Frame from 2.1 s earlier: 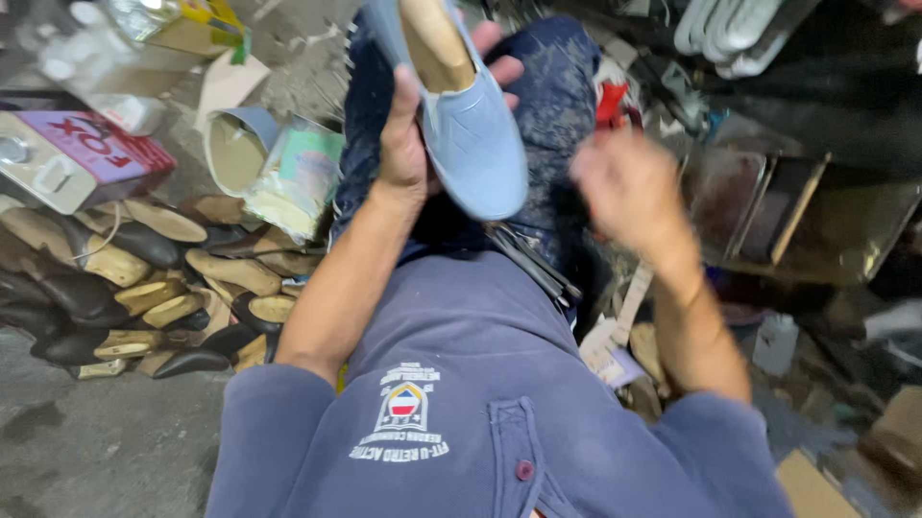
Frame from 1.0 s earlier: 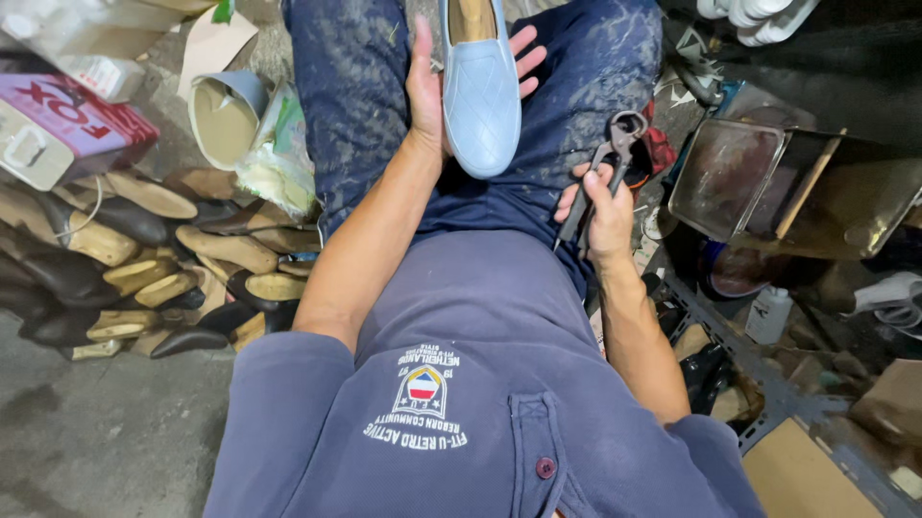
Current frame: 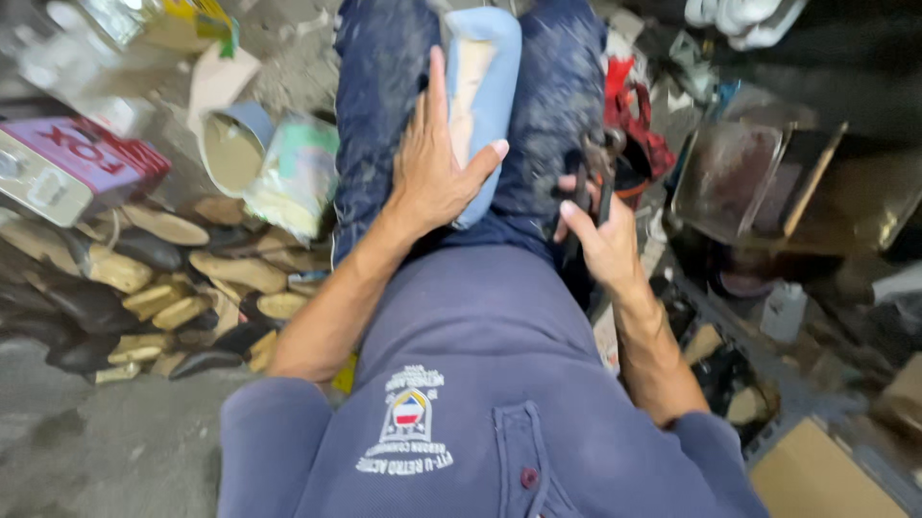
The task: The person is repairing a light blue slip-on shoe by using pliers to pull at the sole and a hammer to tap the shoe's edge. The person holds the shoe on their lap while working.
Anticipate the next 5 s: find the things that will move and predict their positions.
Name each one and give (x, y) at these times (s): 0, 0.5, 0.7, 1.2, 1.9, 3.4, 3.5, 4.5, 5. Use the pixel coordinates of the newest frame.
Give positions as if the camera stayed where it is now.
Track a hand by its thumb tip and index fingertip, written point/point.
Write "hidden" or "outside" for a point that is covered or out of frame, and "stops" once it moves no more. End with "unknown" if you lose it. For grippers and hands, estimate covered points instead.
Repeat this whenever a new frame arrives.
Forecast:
light blue slip-on shoe: (478, 112) (494, 133) (505, 98) (525, 106) (547, 116) (535, 91) (537, 85) (527, 101) (523, 97)
metal pincer pliers: (594, 180) (587, 137) (580, 148) (590, 141) (602, 162) (574, 151) (576, 153) (552, 177) (539, 216)
left hand: (500, 145)/(431, 53) (511, 80)/(483, 64) (485, 91)/(482, 95) (526, 143)/(519, 77) (538, 147)/(541, 93) (527, 99)/(534, 59) (527, 96)/(535, 55) (526, 109)/(539, 72) (532, 106)/(530, 63)
right hand: (566, 203)/(562, 180) (587, 165)/(586, 136) (585, 180)/(583, 151) (604, 171)/(574, 190) (605, 199)/(622, 213) (593, 172)/(587, 157) (595, 176)/(592, 155) (555, 196)/(539, 212) unknown

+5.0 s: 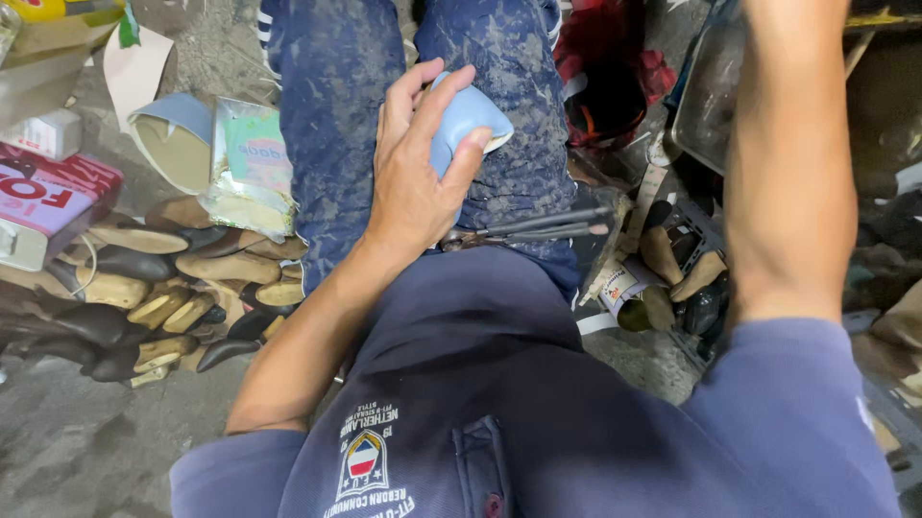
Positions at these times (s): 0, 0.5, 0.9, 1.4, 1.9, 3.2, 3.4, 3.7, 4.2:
light blue slip-on shoe: (467, 124) (456, 134) (449, 145) (446, 186) (437, 179) (446, 138) (453, 103) (456, 167) (483, 147)
metal pincer pliers: (519, 230) (519, 230) (519, 230) (519, 230) (519, 230) (519, 230) (519, 230) (503, 249) (555, 218)
wooden-handled cobbler's hammer: hidden (569, 40) (535, 63) (629, 157) (532, 151) hidden hidden hidden hidden
left hand: (478, 135)/(469, 76) (480, 140)/(431, 65) (475, 145)/(405, 60) (459, 139)/(450, 82) (449, 126)/(439, 68) (434, 123)/(375, 34) (431, 98)/(392, 21) (434, 139)/(428, 66) (486, 176)/(476, 98)

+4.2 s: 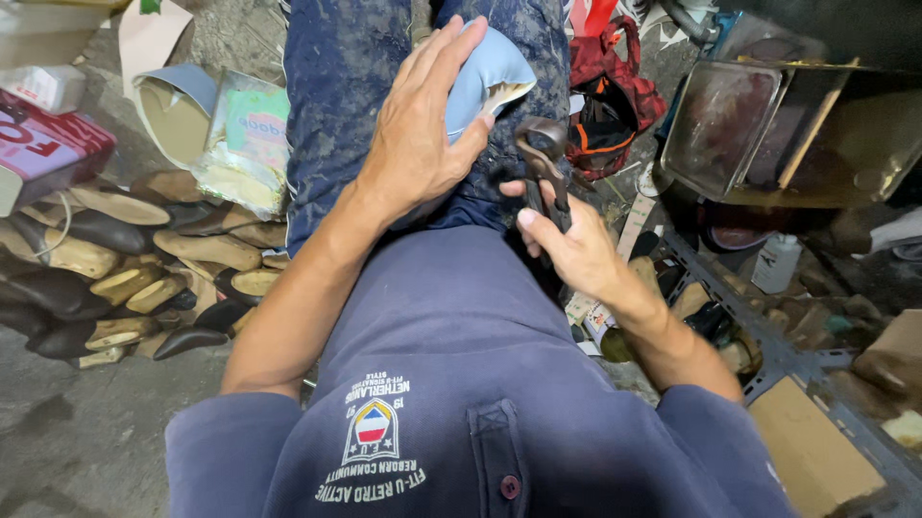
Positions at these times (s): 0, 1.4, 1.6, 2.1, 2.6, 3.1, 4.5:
metal pincer pliers: (547, 173) (523, 146) (530, 119) (549, 109) (543, 134) (541, 112) (537, 144)
left hand: (482, 119)/(480, 25) (472, 96)/(465, 45) (466, 93)/(465, 34) (482, 108)/(492, 45) (487, 99)/(480, 46) (482, 99)/(480, 48) (489, 96)/(495, 45)
right hand: (530, 210)/(513, 192) (572, 156)/(544, 124) (573, 147)/(539, 107) (619, 123)/(598, 87) (579, 159)/(573, 119) (591, 120)/(570, 94) (559, 170)/(557, 134)

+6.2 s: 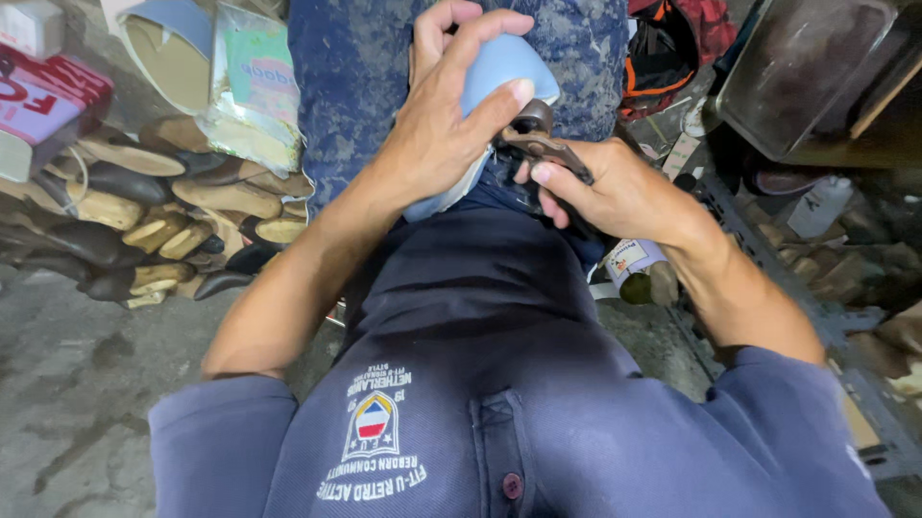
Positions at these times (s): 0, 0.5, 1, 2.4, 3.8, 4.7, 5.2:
light blue slip-on shoe: (497, 83) (508, 89) (497, 72) (472, 101) (458, 98) (493, 69) (490, 58)
metal pincer pliers: (547, 150) (538, 199) stops
wooden-handled cobbler's hammer: hidden hidden outside (644, 89) (704, 88) outside (705, 74)
left hand: (522, 90)/(524, 29) (528, 99)/(522, 34) (533, 81)/outside (516, 65)/outside (558, 14)/(484, 9) (500, 110)/(472, 5) (505, 111)/(476, 9)

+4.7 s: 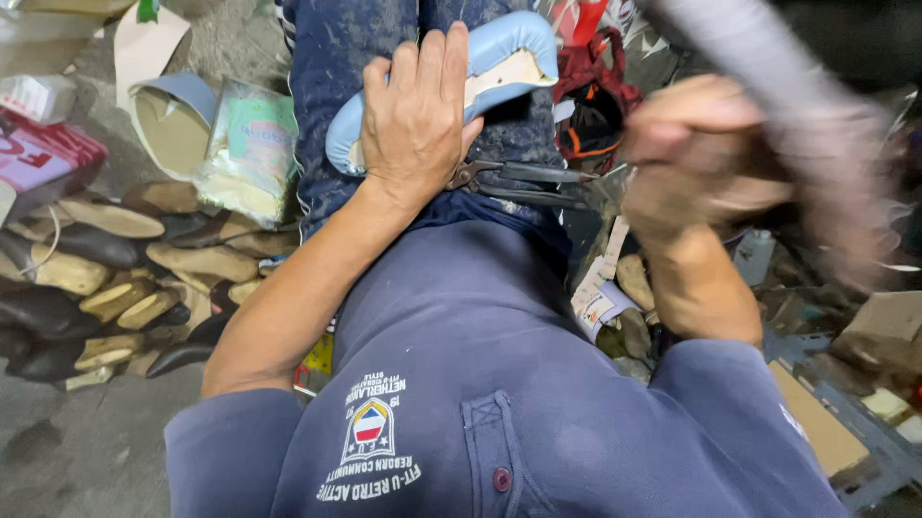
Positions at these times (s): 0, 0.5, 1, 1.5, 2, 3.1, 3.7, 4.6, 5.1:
light blue slip-on shoe: (468, 83) (466, 72) (463, 85) (464, 86) (445, 61) (492, 69) (451, 101) (498, 59) (503, 46)
wooden-handled cobbler's hammer: (785, 94) (625, 61) (566, 93) (679, 112) (637, 91) (582, 116) (646, 95) (647, 76) (727, 62)
left hand: (474, 125)/(452, 26) (479, 122)/(455, 26) (471, 118)/(451, 22) (473, 118)/(449, 31) (473, 107)/(430, 13) (530, 84)/(478, 1) (526, 119)/outside (539, 88)/outside (528, 85)/outside
right hand: (673, 120)/(659, 85) (588, 95)/(590, 108) (539, 87)/(522, 52) (587, 92)/(575, 73) (597, 106)/(590, 100) (580, 118)/(568, 104) (615, 111)/(602, 65) (628, 87)/(622, 60) (649, 80)/(633, 119)

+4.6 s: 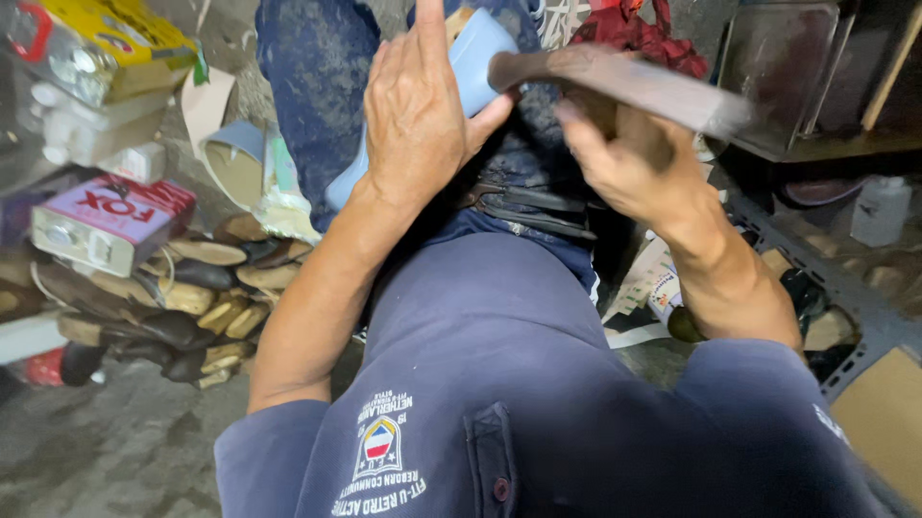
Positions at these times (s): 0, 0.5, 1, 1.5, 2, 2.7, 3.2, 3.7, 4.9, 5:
light blue slip-on shoe: (464, 79) (469, 64) (465, 60) (455, 55) (419, 154) (412, 169) (423, 113) (451, 110) (393, 98) (392, 87)
wooden-handled cobbler's hammer: (612, 78) (727, 32) (686, 19) (624, 29) (580, 105) (468, 121) (582, 126) (654, 160) hidden hidden
left hand: (519, 96)/outside (509, 93)/outside (499, 89)/outside (488, 75)/outside (433, 99)/(414, 37) (427, 97)/(406, 33) (467, 94)/outside (520, 111)/(413, 22) (342, 27)/outside (324, 7)/outside
right hand: (592, 94)/(582, 65) (631, 72)/(624, 115) (628, 56)/(613, 92) (590, 63)/(587, 80) (529, 129)/(528, 120) (460, 133)/(456, 104) (513, 135)/(505, 78) (584, 173)/(579, 165) unknown

